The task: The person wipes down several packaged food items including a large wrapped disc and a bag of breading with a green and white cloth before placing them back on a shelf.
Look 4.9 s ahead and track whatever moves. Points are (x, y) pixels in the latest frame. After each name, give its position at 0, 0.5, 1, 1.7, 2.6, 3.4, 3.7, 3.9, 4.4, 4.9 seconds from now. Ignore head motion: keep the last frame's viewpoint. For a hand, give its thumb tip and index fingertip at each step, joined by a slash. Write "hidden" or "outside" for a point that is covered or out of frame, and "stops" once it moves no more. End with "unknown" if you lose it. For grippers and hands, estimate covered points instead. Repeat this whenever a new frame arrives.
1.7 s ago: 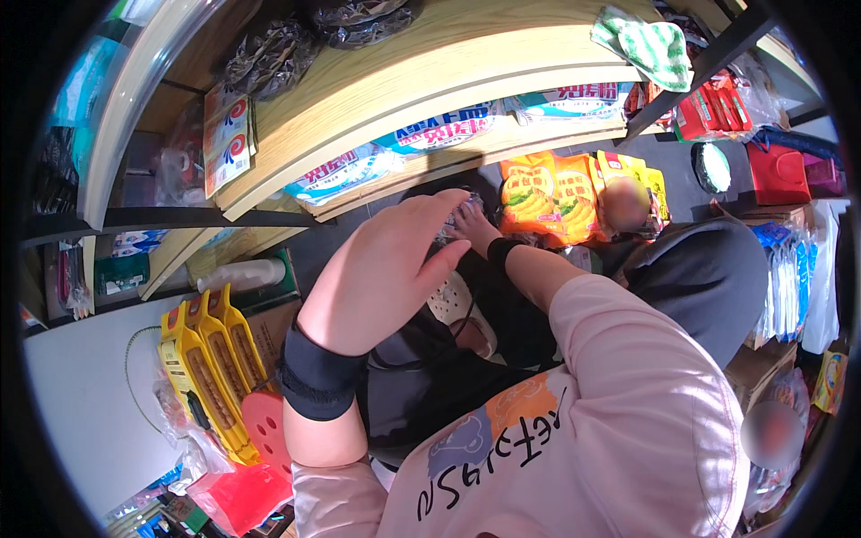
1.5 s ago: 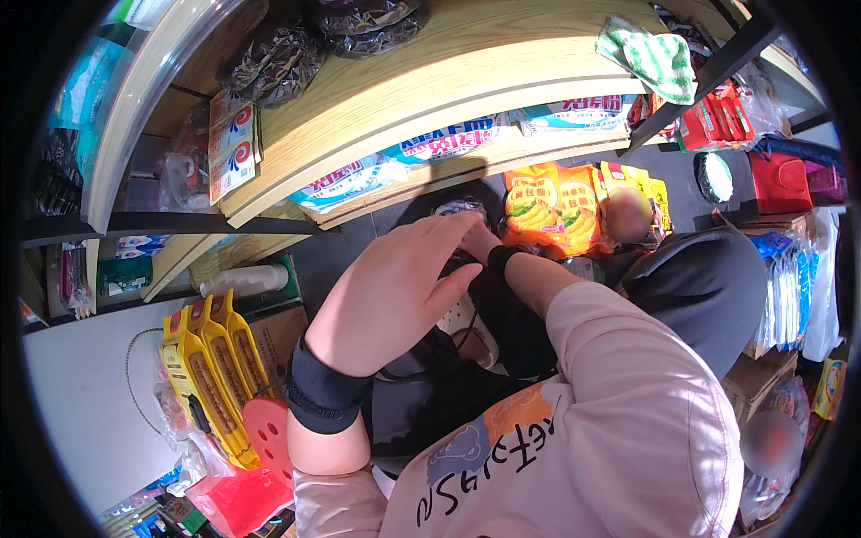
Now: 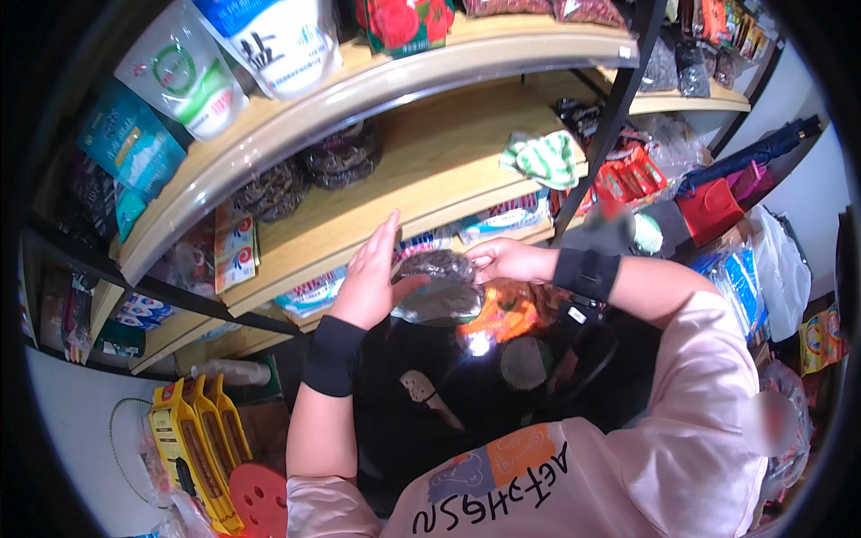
green and white striped cloth: (545, 159) (545, 159) (529, 164) (530, 164) (493, 202) (489, 200) (495, 208) (483, 224) (476, 236) (510, 197)
round wrapped seaweed pack: (436, 286) (489, 243) (511, 242) (491, 255) (497, 240) (502, 256) (454, 227) (428, 214) (457, 222) (451, 226)
left hand: (421, 275)/(387, 210) (402, 246)/(401, 230) (409, 249)/(417, 246) (418, 254)/(422, 249) (437, 239)/(437, 231) (438, 244)/(441, 234) (393, 226)/(400, 226) (374, 220)/(383, 219) (404, 227)/(406, 224) (396, 226)/(404, 218)
right hand: (477, 277)/(458, 264) (525, 195)/(520, 177) (537, 171)/(548, 157) (551, 166)/(553, 160) (524, 200)/(514, 181) (523, 197)/(510, 175) (522, 203)/(510, 185) (516, 225)/(498, 208) (503, 232)/(483, 218) (518, 204)/(504, 194)

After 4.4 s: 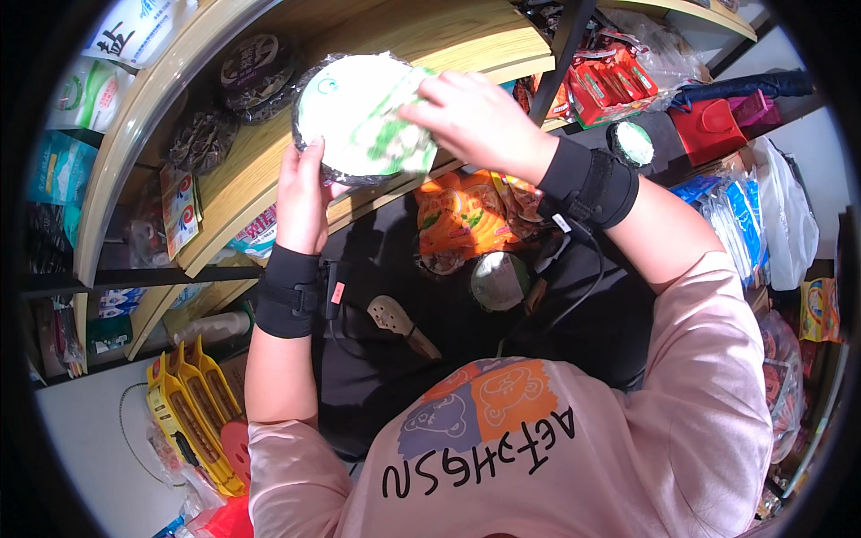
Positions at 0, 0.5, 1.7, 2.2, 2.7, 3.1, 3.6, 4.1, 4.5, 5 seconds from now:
green and white striped cloth: (398, 132) (441, 82) (438, 104) (398, 109) (383, 141) (390, 166) (451, 63) (378, 179) (477, 32) (488, 42)
round wrapped seaweed pack: (361, 118) (357, 124) (340, 122) (366, 159) (384, 154) (327, 132) (355, 119) (313, 119) (324, 125) (350, 126)
left hand: (315, 136)/(324, 132) (305, 137)/(321, 126) (307, 143)/(274, 125) (357, 152)/(369, 134) (336, 137)/(360, 127) (268, 139)/(297, 124) (276, 134)/(307, 117) (249, 147)/(275, 124) (256, 144)/(284, 126) (283, 134)/(307, 120)
right hand: (435, 123)/(406, 109) (453, 88)/(438, 80) (452, 108)/(433, 93) (425, 123)/(404, 95) (430, 132)/(402, 110) (447, 152)/(402, 153) (469, 61)/(457, 49) (408, 171)/(381, 143) (505, 32)/(495, 7) (432, 108)/(425, 58)

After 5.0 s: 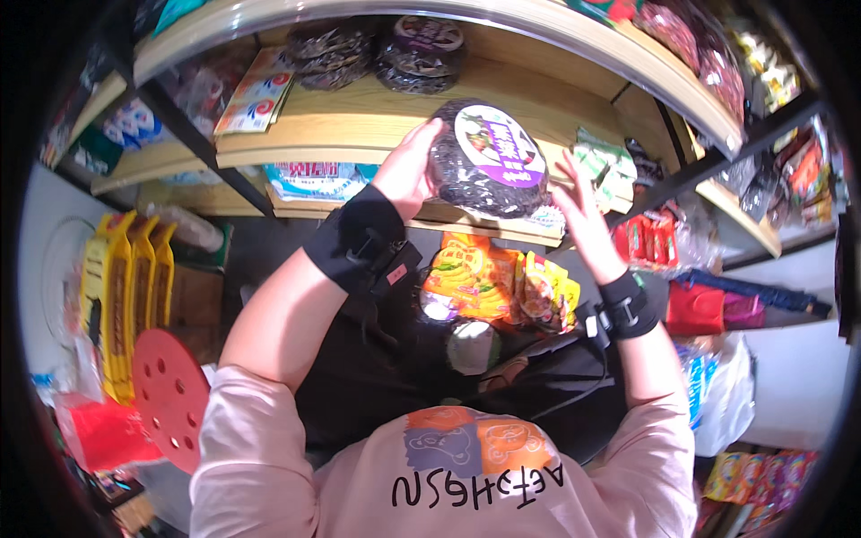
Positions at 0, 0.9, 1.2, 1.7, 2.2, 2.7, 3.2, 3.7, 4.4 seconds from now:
round wrapped seaweed pack: (487, 157) (428, 74) (417, 35) (413, 32) (412, 42) hidden hidden hidden hidden
round wrapped seaweed pack: (474, 347) (474, 347) (474, 347) (474, 347) (474, 347) (474, 347) (476, 357) (456, 326) (509, 239)
left hand: (435, 120)/(455, 124) (388, 68)/(420, 60) (396, 48)/(414, 42) (398, 60)/(411, 55) (400, 68)/(417, 61) (382, 68)/(389, 69) (396, 106)/(407, 113) (423, 141)/(432, 152) (491, 256)/(500, 206)
right hand: (554, 192)/(568, 151) (445, 117)/(433, 52) (449, 47)/(437, 4) (428, 43)/(408, 12) (428, 56)/(410, 24) (455, 205)/(447, 190) (463, 337)/(461, 331) (464, 321)/(447, 292) (531, 257)/(535, 208)

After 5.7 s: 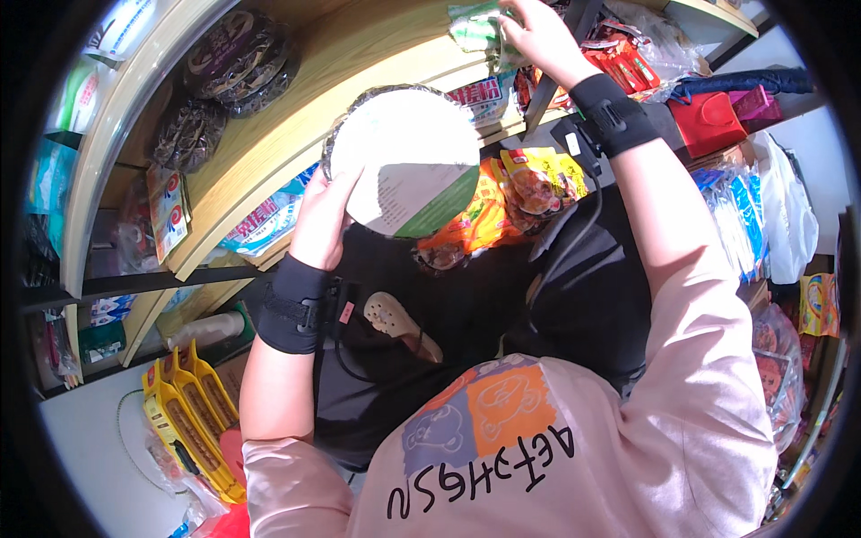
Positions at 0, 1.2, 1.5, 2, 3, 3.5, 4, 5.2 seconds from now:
green and white striped cloth: (484, 30) (370, 138) (383, 147) (391, 117) (383, 155) (437, 104) (460, 91) (460, 100)
round wrapped seaweed pack: (402, 161) (373, 165) (389, 168) (400, 155) (402, 156) (313, 108) (367, 105) (384, 142)
left hand: (360, 160)/(366, 145) (333, 151)/(358, 145) (333, 144)/(358, 137) (348, 134)/(375, 128) (361, 135)/(385, 140) (250, 133)/(284, 119) (327, 144)/(346, 129) (347, 146)/(326, 126)
right hand: (508, 16)/(514, 4) (399, 160)/(377, 128) (407, 174)/(385, 141) (419, 152)/(389, 132) (400, 150)/(389, 117) (446, 85)/(442, 71) (459, 59)/(449, 51) (448, 66)/(434, 54)

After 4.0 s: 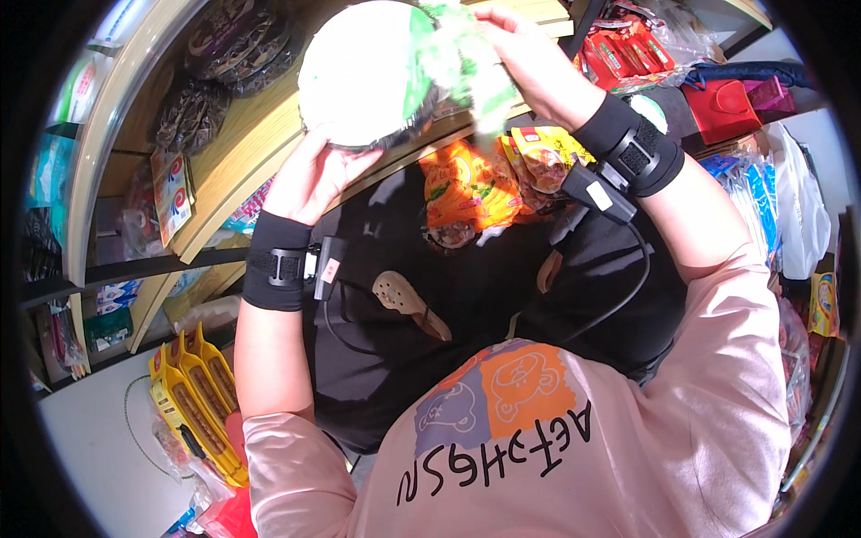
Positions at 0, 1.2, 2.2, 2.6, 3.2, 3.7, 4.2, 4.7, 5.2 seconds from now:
green and white striped cloth: (467, 63) (467, 72) (424, 81) (364, 124) (364, 147) (479, 68) (469, 91) (451, 94) (501, 11)
round wrapped seaweed pack: (369, 75) (385, 111) (376, 120) (396, 152) (399, 114) (356, 107) (349, 92) (304, 89) (322, 83)
left hand: (329, 118)/(349, 104) (349, 118)/(327, 99) (307, 102)/(362, 88) (350, 120)/(388, 115) (324, 128)/(356, 109) (272, 107)/(307, 102) (271, 106)/(303, 91) (244, 115)/(268, 99) (269, 103)/(301, 90)
right hand: (465, 30)/(455, 24) (453, 35)/(439, 24) (431, 79)/(414, 51) (405, 160)/(380, 140) (429, 194)/(386, 193) (478, 23)/(470, 4) (454, 55)/(440, 38) (462, 45)/(454, 34) (518, 9)/outside

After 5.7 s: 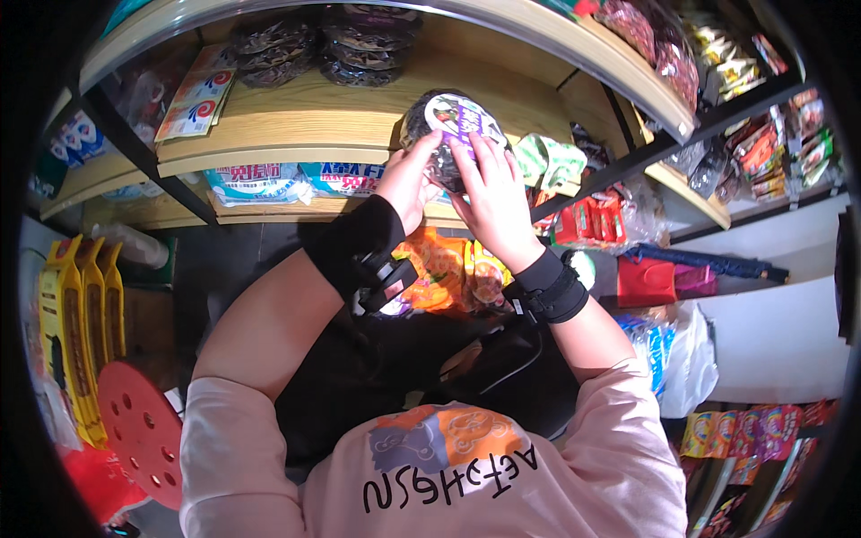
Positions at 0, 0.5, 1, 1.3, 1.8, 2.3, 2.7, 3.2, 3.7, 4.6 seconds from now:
green and white striped cloth: (549, 163) (549, 163) (549, 163) (549, 163) (549, 163) (549, 163) (549, 163) (549, 163) (549, 163) (531, 160)
round wrapped seaweed pack: (453, 137) (449, 87) (440, 74) (457, 89) stops
round wrapped seaweed pack: (393, 304) (393, 304) (393, 304) (393, 304) (381, 301) (380, 293) (375, 287) (376, 267) (397, 260) (429, 186)
left hand: (432, 130)/(447, 132) (436, 120)/(414, 117) (425, 120)/(416, 117) (381, 99)/(387, 98) (373, 114)/(382, 115) (336, 129)/(350, 128) (345, 131)/(359, 131) (347, 130)/(360, 129) (381, 144)/(383, 137) (417, 189)/(410, 166)
right hand: (459, 193)/(455, 139) (472, 109)/(466, 69) (459, 96)/(455, 62) (417, 182)/(404, 165) (377, 318)/(373, 291) (381, 312)/(366, 284) (376, 307)/(361, 274) (381, 286)/(366, 270) (428, 244)/(416, 207) (566, 171)/(563, 152)

